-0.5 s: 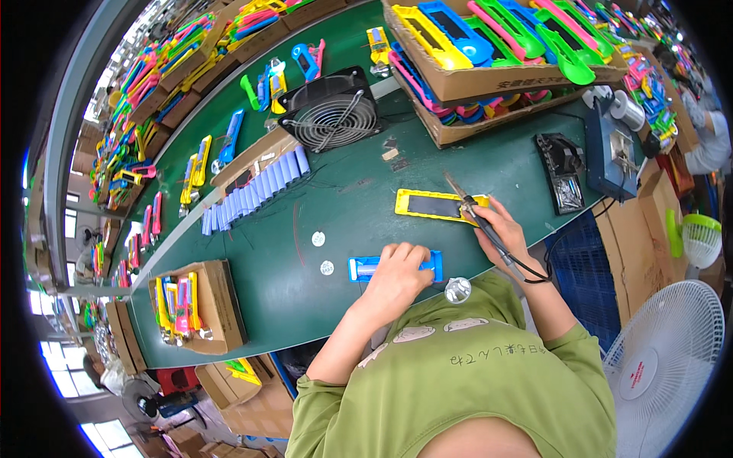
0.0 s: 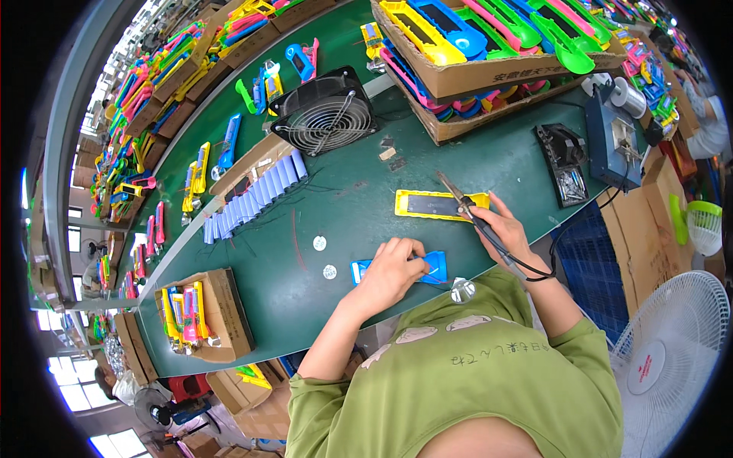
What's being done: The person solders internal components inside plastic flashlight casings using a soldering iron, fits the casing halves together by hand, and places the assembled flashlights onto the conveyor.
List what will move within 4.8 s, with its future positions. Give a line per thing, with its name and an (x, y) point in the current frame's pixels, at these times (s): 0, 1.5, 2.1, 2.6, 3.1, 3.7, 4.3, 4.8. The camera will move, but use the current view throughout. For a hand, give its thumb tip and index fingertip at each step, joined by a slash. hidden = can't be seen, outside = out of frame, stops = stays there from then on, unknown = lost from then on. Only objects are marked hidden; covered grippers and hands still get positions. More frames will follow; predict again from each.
soldering iron: (482, 226) (472, 233) stops
yellow flashlight casing half: (441, 206) (420, 245) stops
left hand: (418, 276)/(424, 269) (385, 246)/(388, 246) (385, 245)/(387, 247) (385, 245)/(385, 246) (385, 246)/(386, 247) (389, 244)/(386, 245) stops
right hand: (481, 228)/(474, 211) (453, 237)/(451, 230) stops

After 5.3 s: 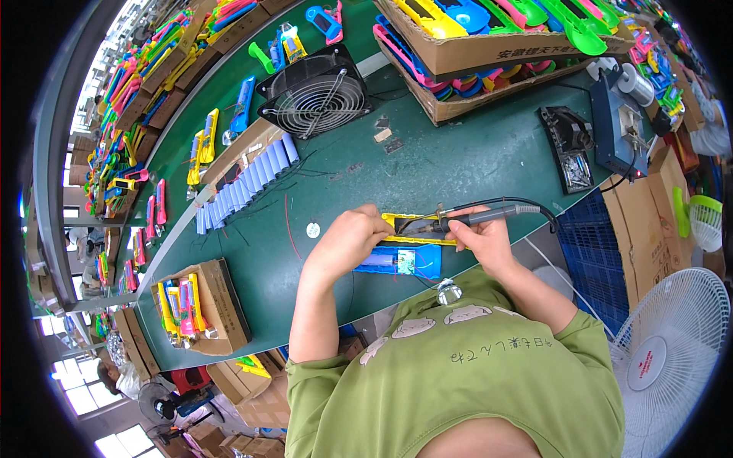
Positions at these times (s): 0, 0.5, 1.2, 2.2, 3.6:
soldering iron: (471, 219) (469, 220) (466, 221) (488, 234) (497, 223)
left hand: (384, 234)/(387, 229) (385, 228)/(382, 226) (386, 224)/(384, 224) (381, 226)/(381, 223) (417, 231)/(416, 230)

